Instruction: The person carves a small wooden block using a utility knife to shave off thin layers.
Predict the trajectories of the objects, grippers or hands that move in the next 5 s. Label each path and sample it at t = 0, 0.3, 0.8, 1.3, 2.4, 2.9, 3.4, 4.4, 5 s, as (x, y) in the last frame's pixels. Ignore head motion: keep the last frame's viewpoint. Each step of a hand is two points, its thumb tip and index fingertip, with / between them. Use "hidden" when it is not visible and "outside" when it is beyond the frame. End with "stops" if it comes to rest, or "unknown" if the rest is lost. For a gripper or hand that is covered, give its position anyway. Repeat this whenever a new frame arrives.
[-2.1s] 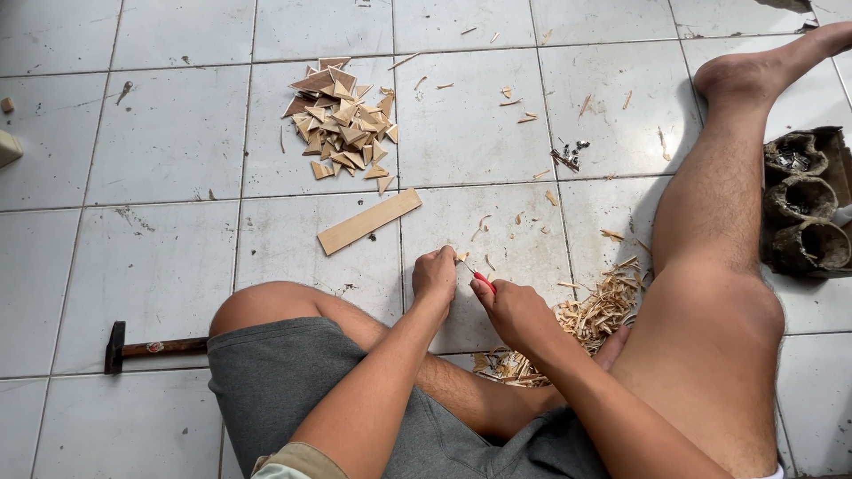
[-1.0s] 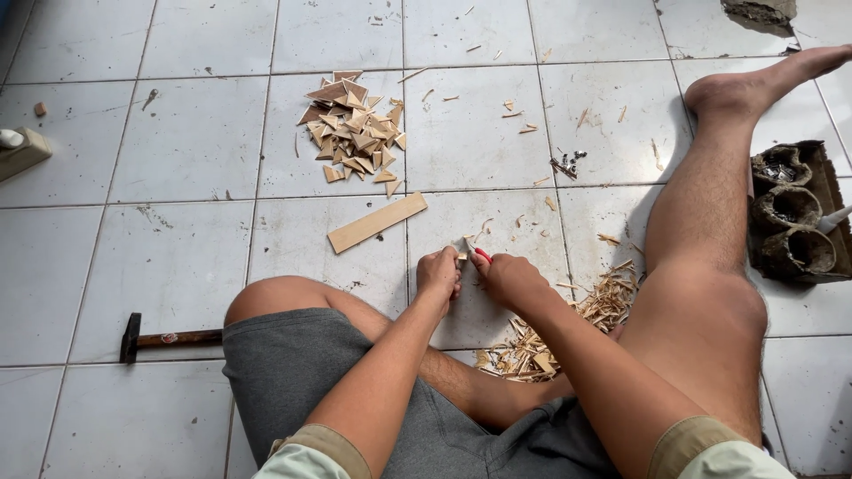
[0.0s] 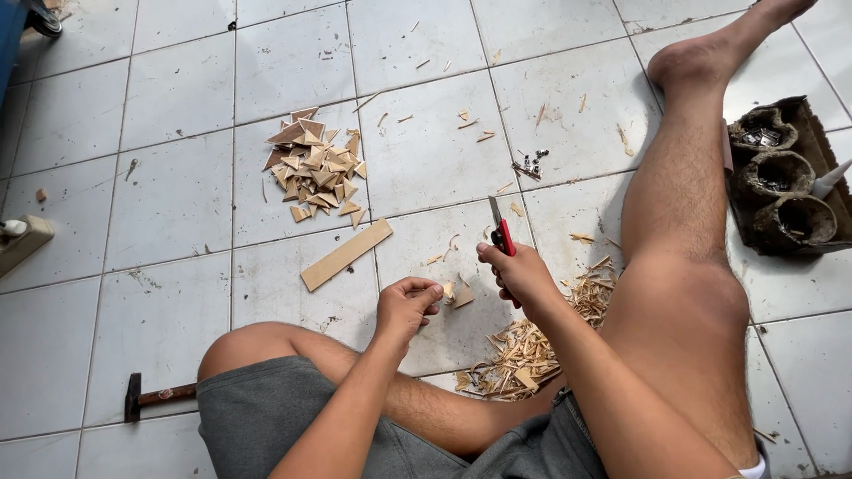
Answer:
red utility knife: (505, 242) (490, 274) (480, 277) (520, 256) (465, 281) (474, 275) (470, 271) (455, 302) (461, 297)
small triangular wood piece: (446, 290) (333, 223) stops
small triangular wood piece: (463, 295) (463, 295) hidden hidden (428, 279) (438, 274) (448, 282) (437, 283) (438, 281)
left hand: (439, 291)/(435, 288) (342, 248)/(333, 239) (438, 298)/(440, 288) (487, 314)/(471, 268) (421, 286)/(423, 281) (430, 281)/(434, 273) (440, 291)/(441, 287) (428, 291)/(429, 291) (432, 292)/(431, 292)
right hand: (478, 250)/(485, 262) (474, 301)/(490, 302) (474, 302)/(485, 293) (494, 278)/(508, 281) (460, 287)/(469, 298) (458, 284)/(471, 303) (452, 282)/(465, 299) (448, 302)/(469, 323) (455, 298)/(474, 322)

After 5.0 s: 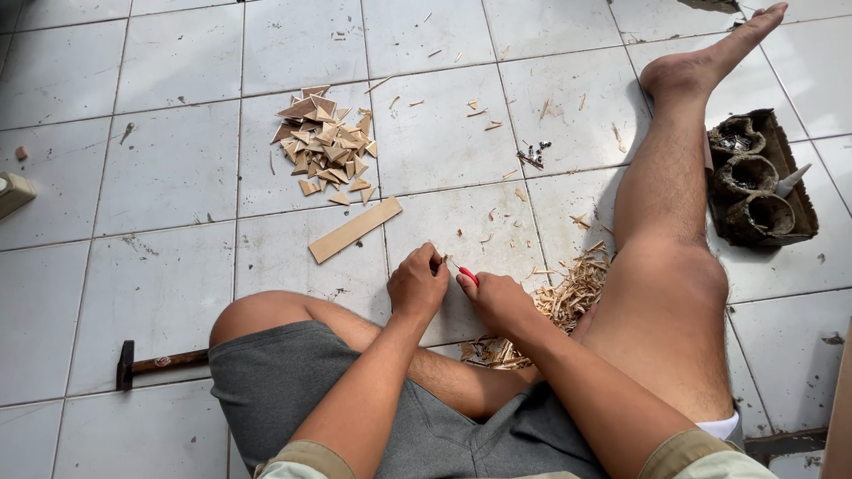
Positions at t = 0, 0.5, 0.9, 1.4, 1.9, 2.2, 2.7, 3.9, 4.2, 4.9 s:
red utility knife: (467, 274) (488, 242) (483, 245) (479, 246) (470, 273) (469, 275) (468, 269) stops
small triangular wood piece: (443, 259) (460, 260) (461, 257) (460, 267) (437, 254) (438, 256) (436, 249) stops
left hand: (439, 269)/(438, 268) (457, 266)/(460, 261) (455, 259)/(457, 262) (457, 261)/(458, 277) (432, 256)/(437, 266) (433, 258)/(438, 267) (432, 252)/(438, 262) stops
right hand: (463, 274)/(477, 299) (467, 264)/(468, 259) (467, 261)/(466, 255) (465, 258)/(468, 270) (467, 274)/(476, 286) (465, 276)/(476, 287) (463, 272)/(473, 283) (462, 272)/(472, 274) (465, 264)/(472, 271) (465, 274)/(479, 284)

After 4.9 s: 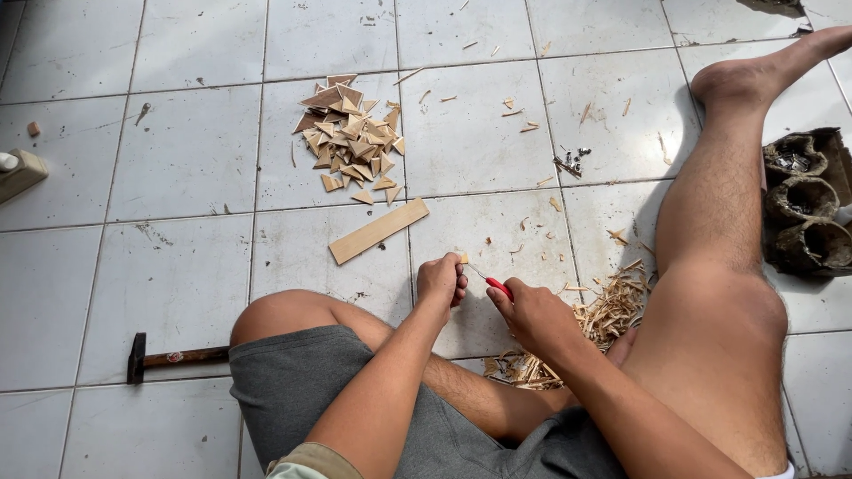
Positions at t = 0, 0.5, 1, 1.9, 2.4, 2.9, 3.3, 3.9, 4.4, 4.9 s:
red utility knife: (497, 285) (493, 285) (487, 279) (489, 284) (504, 259) (515, 247) (505, 251) (498, 284) (497, 288) (495, 292)
small triangular wood piece: (462, 259) (461, 257) (460, 260) (463, 264) (473, 266) (477, 259) (482, 273) (455, 268) (463, 271) (463, 266)
left hand: (457, 260)/(460, 271) (456, 260)/(459, 271) (454, 262)/(455, 275) (457, 262)/(453, 275) (474, 264)/(466, 282) (475, 264)/(480, 265) (484, 279)/(488, 289) (450, 266)/(454, 278) (459, 268)/(465, 282) (458, 265)/(462, 280)
right hand: (493, 291)/(505, 301) (490, 289)/(501, 305) (485, 281)/(496, 302) (487, 284)/(498, 309) (491, 262)/(485, 280) (495, 262)/(497, 265) (487, 267)/(488, 271) (499, 288)/(503, 302) (493, 292)/(499, 301) (494, 295)/(502, 303)

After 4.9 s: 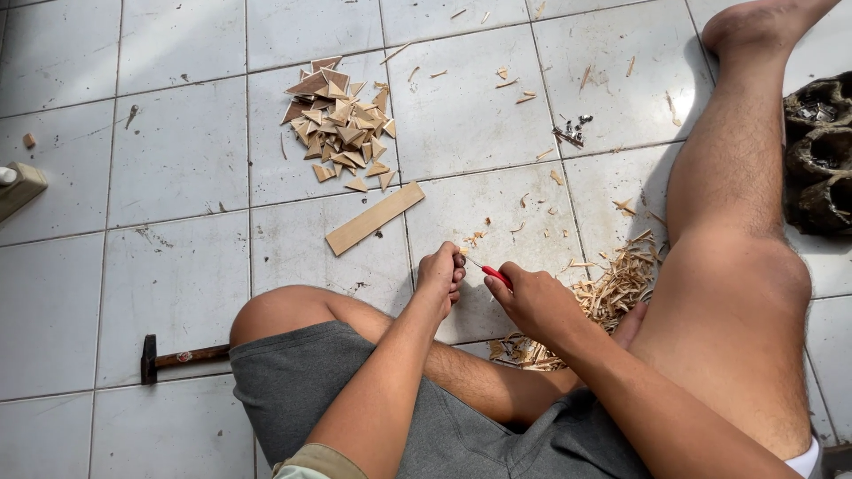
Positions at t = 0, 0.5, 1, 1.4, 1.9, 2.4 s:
red utility knife: (494, 274) (489, 274) (489, 274) (485, 270) (485, 267) (514, 240)
small triangular wood piece: (461, 249) (462, 250) (461, 250) (461, 248) (462, 249) (488, 256)
left hand: (456, 249)/(460, 263) (456, 246)/(457, 260) (456, 246)/(459, 260) (454, 245)/(459, 261) (454, 247)/(463, 259) (482, 247)/(485, 275)
right hand: (492, 278)/(503, 285) (486, 279)/(501, 290) (488, 278)/(508, 289) (481, 275)/(500, 286) (480, 270)/(499, 285) (498, 253)/(507, 273)

